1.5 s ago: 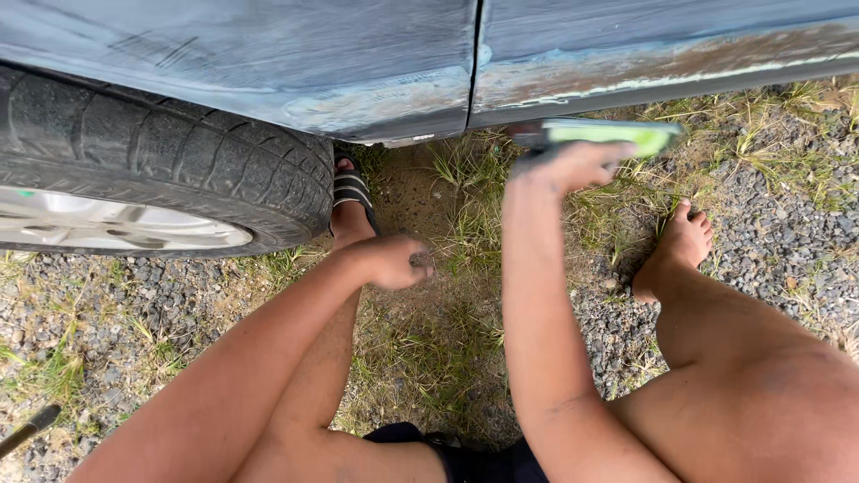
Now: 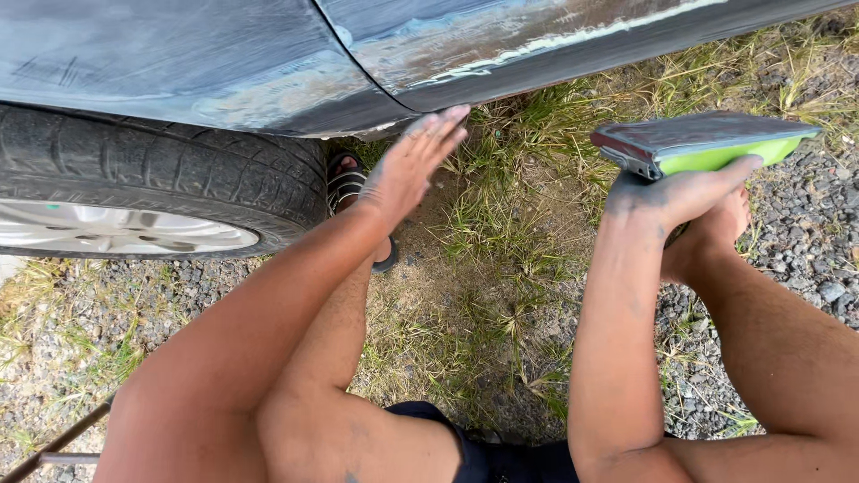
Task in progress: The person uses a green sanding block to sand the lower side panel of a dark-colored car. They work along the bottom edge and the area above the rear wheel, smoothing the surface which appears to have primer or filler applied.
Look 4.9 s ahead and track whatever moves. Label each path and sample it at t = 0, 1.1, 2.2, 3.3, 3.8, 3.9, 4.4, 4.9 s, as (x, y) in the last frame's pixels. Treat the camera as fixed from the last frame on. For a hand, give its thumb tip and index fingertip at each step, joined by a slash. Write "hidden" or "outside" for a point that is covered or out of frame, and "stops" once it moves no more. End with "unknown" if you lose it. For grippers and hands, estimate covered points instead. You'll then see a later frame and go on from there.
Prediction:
green sanding block: (705, 144) (513, 110) (459, 124) (642, 143) (640, 142) (610, 134) (455, 158) (488, 118)
left hand: (434, 190)/(472, 139) (396, 271)/(386, 272) (424, 216)/(434, 198) (422, 179)/(473, 147) (435, 245)/(424, 250) (429, 242)/(414, 243) (387, 189)/(428, 204) (360, 156)/(395, 165)
right hand: (755, 159)/(721, 119) (542, 80)/(547, 98) (499, 98)/(505, 116) (680, 145)/(657, 117) (666, 138)/(649, 120) (619, 132)/(611, 126) (414, 176)/(494, 154) (471, 142)/(523, 99)

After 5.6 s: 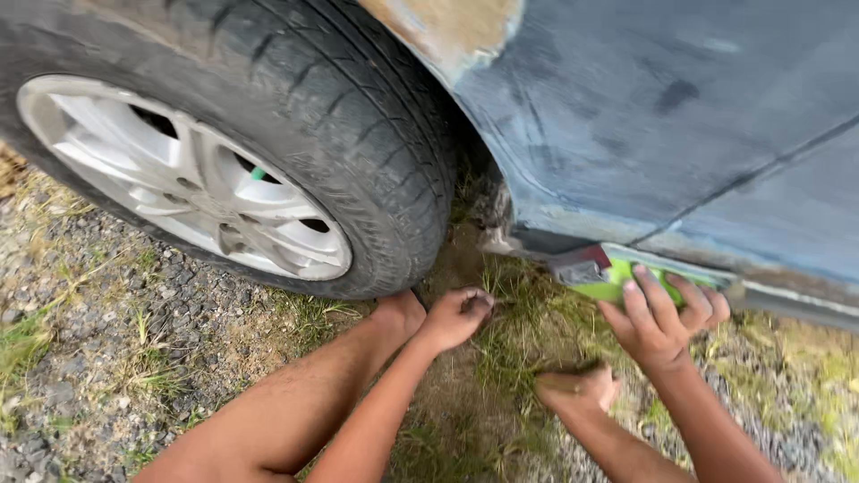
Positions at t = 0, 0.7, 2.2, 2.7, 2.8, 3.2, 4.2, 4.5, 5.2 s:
green sanding block: (638, 278) (530, 224) (616, 258) (699, 286) (592, 250) (568, 317) (527, 337) (566, 319) (624, 233)
left hand: (488, 297)/(497, 304) (503, 315)/(507, 311) (491, 303)/(497, 297) (498, 316)/(505, 312) (493, 321)/(497, 317) (505, 311)/(506, 311) (534, 298)/(551, 303) (540, 289)/(568, 307) (598, 261)/(594, 291)
right hand: (585, 287)/(623, 276) (507, 240)/(506, 235) (577, 250)/(600, 252) (632, 281)/(664, 277) (544, 253)/(560, 253) (537, 340)/(588, 301) (562, 319)/(559, 304) (648, 302)/(621, 285) (602, 284)/(649, 272)

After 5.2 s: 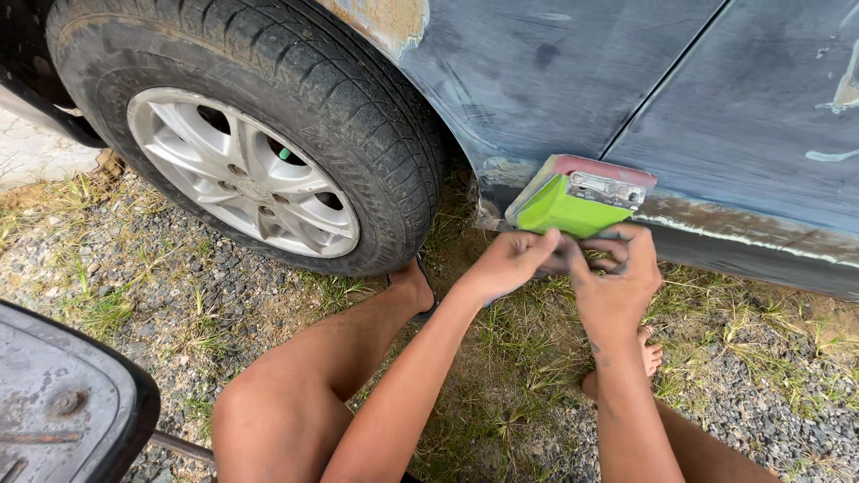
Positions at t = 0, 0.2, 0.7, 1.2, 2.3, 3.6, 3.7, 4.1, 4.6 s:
green sanding block: (580, 199) (585, 197) (544, 223) (510, 219) (549, 228) (588, 261) (570, 251) (634, 292) (573, 242)
left hand: (558, 223)/(566, 256) (573, 226)/(543, 264) (582, 253)/(523, 219) (512, 218)/(513, 216) (548, 222)/(545, 224) (586, 256)/(578, 261) (569, 248)/(562, 252) (626, 284)/(621, 295) (569, 238)/(564, 240)
right hand: (564, 243)/(602, 229) (576, 238)/(606, 223) (558, 254)/(587, 233) (662, 256)/(662, 248) (782, 291)/(757, 270) (759, 281)/(735, 269) (766, 279)/(740, 267) (789, 287)/(763, 279) (762, 282)/(738, 274)

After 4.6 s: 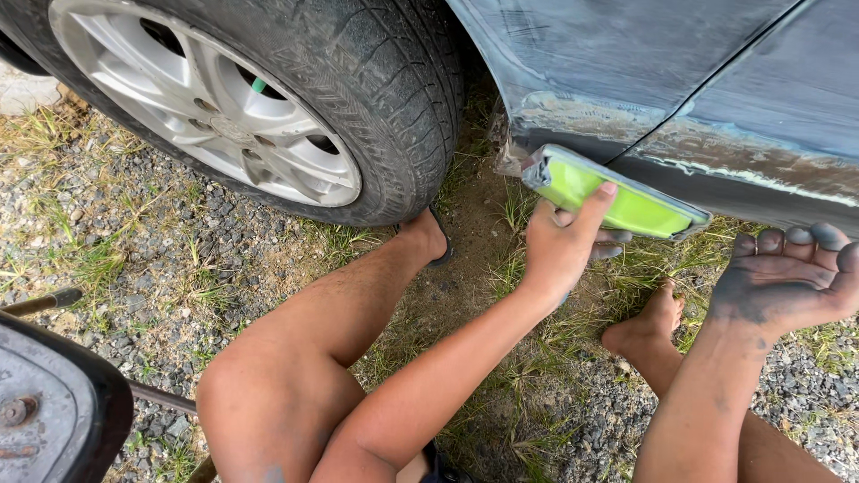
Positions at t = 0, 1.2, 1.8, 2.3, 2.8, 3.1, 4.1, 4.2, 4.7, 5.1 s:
green sanding block: (615, 196) (542, 144) (545, 141) (581, 193) (596, 195) (578, 163) (543, 155) (566, 164) (671, 290) (630, 265)
left hand: (612, 192)/(603, 192) (524, 129)/(539, 154) (528, 138)/(517, 149) (566, 181)/(550, 178) (580, 185)/(571, 181) (566, 151)/(562, 154) (537, 149)/(509, 160) (575, 159)/(553, 171) (678, 263)/(674, 273) (594, 204)/(602, 196)
right hand: (849, 251)/(816, 238) outside/(831, 245) outside/(837, 249) outside/(848, 248) outside outside outside outside (786, 238)/(696, 230) (746, 237)/(660, 219)

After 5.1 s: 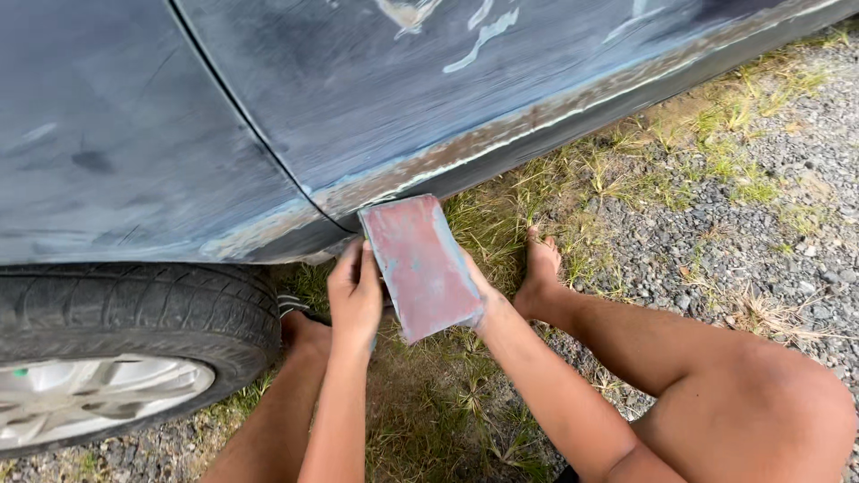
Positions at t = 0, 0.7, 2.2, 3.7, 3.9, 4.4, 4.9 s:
green sanding block: (420, 267) (562, 120) outside outside outside outside outside
left hand: (367, 243)/(376, 230) (335, 178)/(338, 143) (329, 195)/(321, 154) unknown
right hand: (460, 198)/(422, 217) (572, 102)/(599, 53) outside (266, 50)/outside outside outside (195, 89)/outside

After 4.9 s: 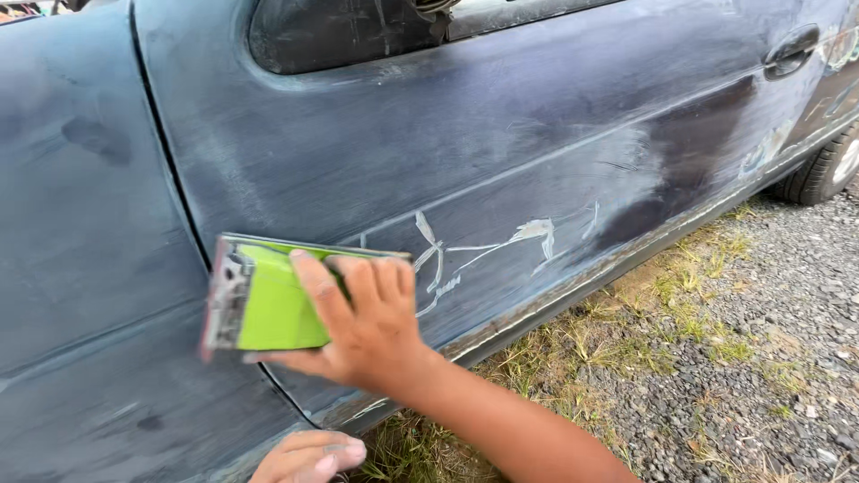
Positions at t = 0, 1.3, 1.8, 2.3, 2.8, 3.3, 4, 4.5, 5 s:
green sanding block: (298, 298) (554, 199) (558, 209) (451, 240) (378, 272) (395, 265) (285, 334) (380, 268) (433, 233)
left hand: (326, 472)/(350, 449) (214, 474)/(233, 433) (248, 403)/(230, 371) (165, 438)/(138, 415) (159, 450)/(138, 428) (134, 477)/(126, 454) outside outside/(188, 469) outside/(123, 449)
right hand: (251, 366)/(302, 257) (523, 216)/(575, 183) (516, 229)/(570, 204) (411, 275)/(454, 238) (361, 324)/(381, 277) (377, 306)/(401, 266) (317, 369)/(308, 341) (368, 309)/(388, 268) (408, 269)/(446, 230)

